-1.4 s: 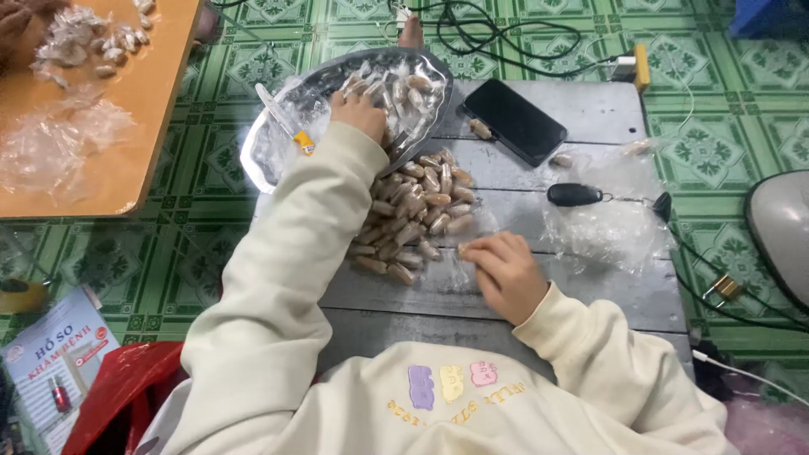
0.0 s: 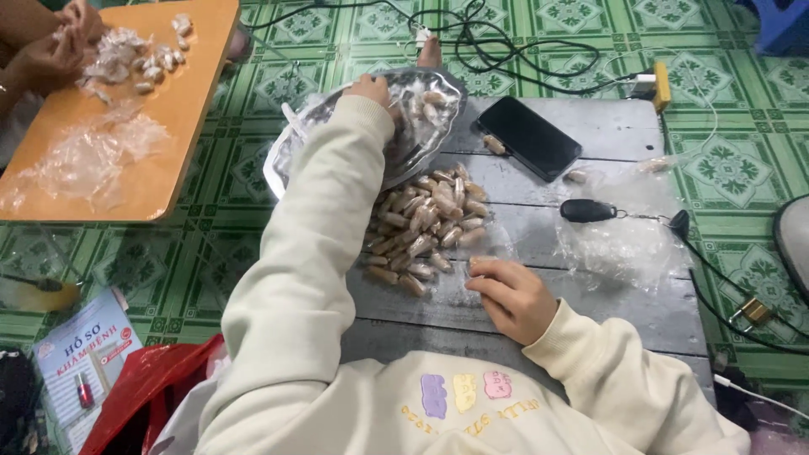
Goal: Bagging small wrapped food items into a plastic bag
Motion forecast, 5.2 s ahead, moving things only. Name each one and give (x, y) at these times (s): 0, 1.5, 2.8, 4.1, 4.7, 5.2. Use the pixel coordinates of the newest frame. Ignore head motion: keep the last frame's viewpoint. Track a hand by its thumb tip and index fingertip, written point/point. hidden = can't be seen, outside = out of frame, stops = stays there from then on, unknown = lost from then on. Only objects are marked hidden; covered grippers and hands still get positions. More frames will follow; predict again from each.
small wrapped brown food roll: hidden (473, 245) (479, 263) hidden hidden hidden
clear plastic wrapper: hidden (473, 235) (469, 254) (465, 267) (465, 267) (458, 272)
left hand: (398, 114)/(382, 89) (464, 254)/(468, 235) (467, 270)/(460, 261) (178, 176)/(177, 255) (475, 289)/(471, 288) (463, 252)/(471, 242)
right hand: (483, 290)/(470, 288) (479, 273)/(472, 254) (475, 276)/(481, 261) (773, 227)/(791, 263) (452, 319)/(460, 310) (478, 271)/(478, 271)

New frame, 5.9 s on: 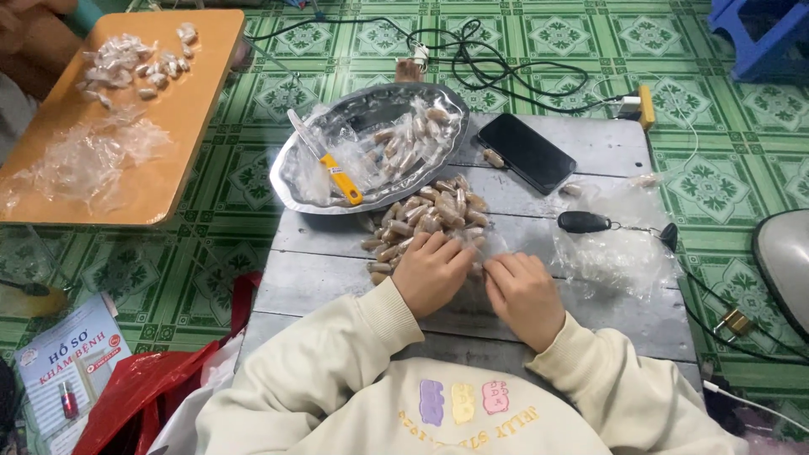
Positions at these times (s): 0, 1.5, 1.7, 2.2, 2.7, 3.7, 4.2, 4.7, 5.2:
clear plastic wrapper: (475, 281) (474, 275) (476, 274) (446, 232) (426, 225) (486, 264) (477, 262) (459, 269) (465, 273)
left hand: (469, 261)/(469, 256) (472, 255)/(468, 253) (467, 256)/(470, 250) (433, 234)/(428, 215) (416, 224)/(431, 219) (468, 290)/(483, 239) (459, 290)/(476, 258) (455, 269)/(453, 260) (463, 294)/(475, 256)
right hand: (488, 274)/(485, 267) (488, 278)/(479, 258) (486, 275)/(482, 257) (464, 234)/(463, 228) (457, 233)/(460, 219) (501, 279)/(495, 259) (494, 277)/(493, 254) (485, 284)/(467, 260) (489, 293)/(485, 272)

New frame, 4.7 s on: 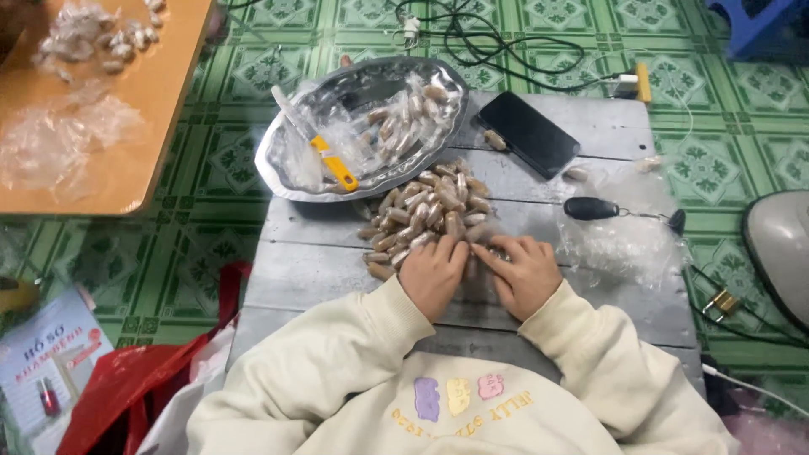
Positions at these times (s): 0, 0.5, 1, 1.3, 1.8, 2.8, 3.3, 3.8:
small brown food roll: hidden (499, 251) (497, 252) (489, 260) (502, 267) stops
clear plastic wrapper: hidden hidden hidden hidden hidden (483, 191) (455, 184) (487, 175)
left hand: (463, 259)/(461, 250) (471, 285)/(484, 246) (493, 259)/(484, 259) (475, 235)/(464, 230) (384, 154)/(377, 150) (454, 174)/(477, 181) (422, 160)/(459, 125) (453, 208)/(505, 136)
right hand: (493, 274)/(476, 249) (496, 282)/(492, 261) (493, 278)/(497, 241) (487, 277)/(490, 240) (493, 276)/(495, 265) (487, 196)/(509, 132) (437, 201)/(454, 162) (484, 188)/(500, 157)

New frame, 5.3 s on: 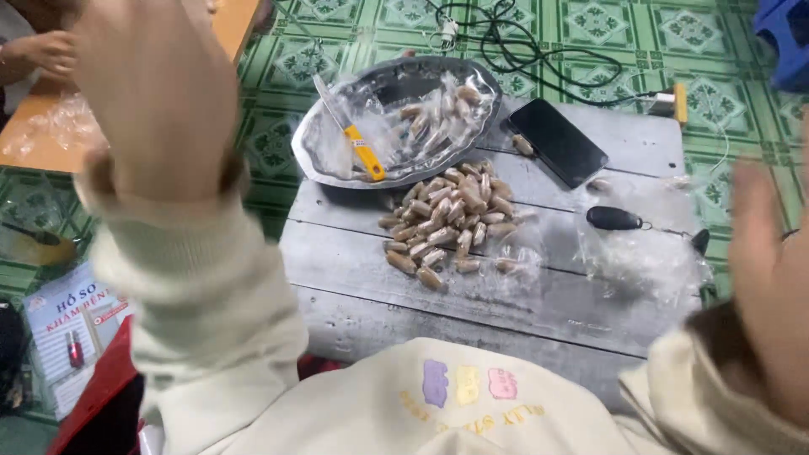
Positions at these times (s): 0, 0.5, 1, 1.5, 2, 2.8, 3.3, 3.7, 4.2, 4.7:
clear plastic wrapper: hidden hidden hidden (527, 240) (529, 256) (544, 260) (528, 264) hidden hidden hidden
left hand: (170, 40)/(191, 69) (568, 143)/(586, 85) (282, 68)/(296, 4) (505, 262)/(547, 210) (490, 262)/(515, 227) (538, 274)/(545, 272) (513, 267)/(516, 264) (508, 259)/(514, 251) (440, 134)/(427, 123) (523, 240)/(525, 230)

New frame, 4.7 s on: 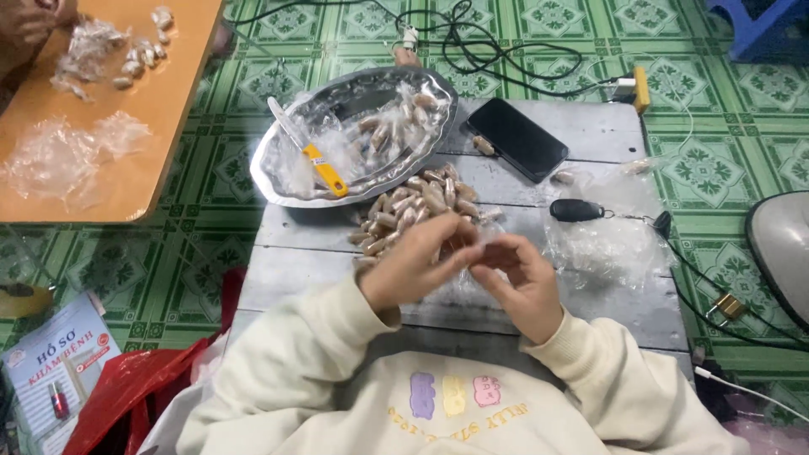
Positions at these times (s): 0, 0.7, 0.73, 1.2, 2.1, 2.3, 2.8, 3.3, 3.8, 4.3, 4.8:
small wrapped brown food roll: (478, 244) (474, 252) (474, 250) (476, 254) (469, 250) (470, 250) (473, 249) (456, 247) (454, 246) (418, 217) hidden
clear plastic wrapper: (482, 240) (479, 242) (479, 240) (478, 243) (478, 245) (477, 245) (487, 243) (477, 256) (481, 248) stops
left hand: (476, 248)/(478, 237) (474, 263)/(473, 240) (473, 262)/(474, 241) (466, 254)/(471, 231) (471, 252)/(471, 226) (473, 253)/(473, 230) (477, 263)/(477, 247) (470, 256)/(468, 260) (465, 251)/(461, 255) (417, 218)/(429, 203) (452, 260)/(471, 227)
right hand: (478, 270)/(487, 240) (467, 267)/(476, 253) (467, 267)/(475, 254) (472, 272)/(480, 247) (475, 268)/(481, 257) (474, 265)/(481, 259) (480, 272)/(485, 274) (492, 271)/(481, 260) (509, 261)/(502, 240) (508, 261)/(510, 236) (506, 265)/(512, 238)

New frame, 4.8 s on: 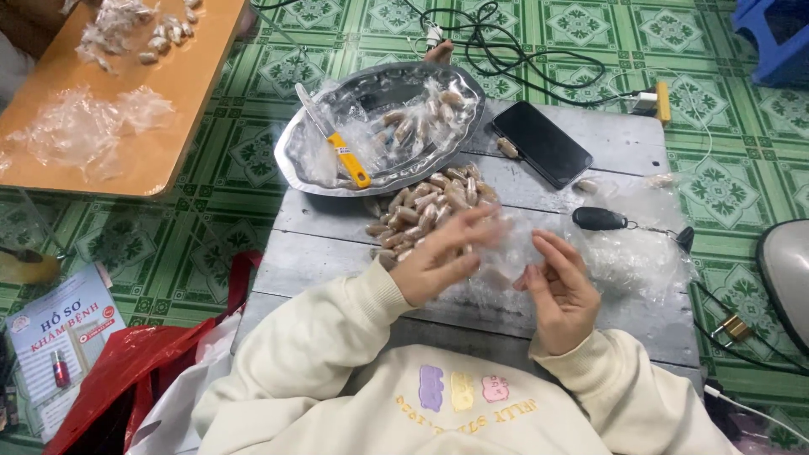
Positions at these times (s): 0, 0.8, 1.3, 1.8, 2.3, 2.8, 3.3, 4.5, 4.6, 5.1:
small wrapped brown food roll: hidden hidden hidden hidden hidden hidden (506, 242) (505, 262) (503, 264) (497, 277)
left hand: (480, 258)/(502, 227) (500, 274)/(501, 271) (480, 245)/(484, 235) (505, 275)/(501, 272) (447, 163)/(457, 159) (404, 118)/(397, 98) (499, 252)/(506, 234) (483, 262)/(492, 256) (484, 262)/(494, 255) (482, 278)/(501, 261)
right hand: (530, 268)/(538, 242) (538, 274)/(545, 238) (528, 278)/(530, 248) (530, 286)/(519, 259) (514, 297)/(502, 290) (511, 313)/(498, 313) (512, 256)/(515, 235) (516, 272)/(524, 254) (517, 270)/(525, 255) (501, 280)/(504, 271)

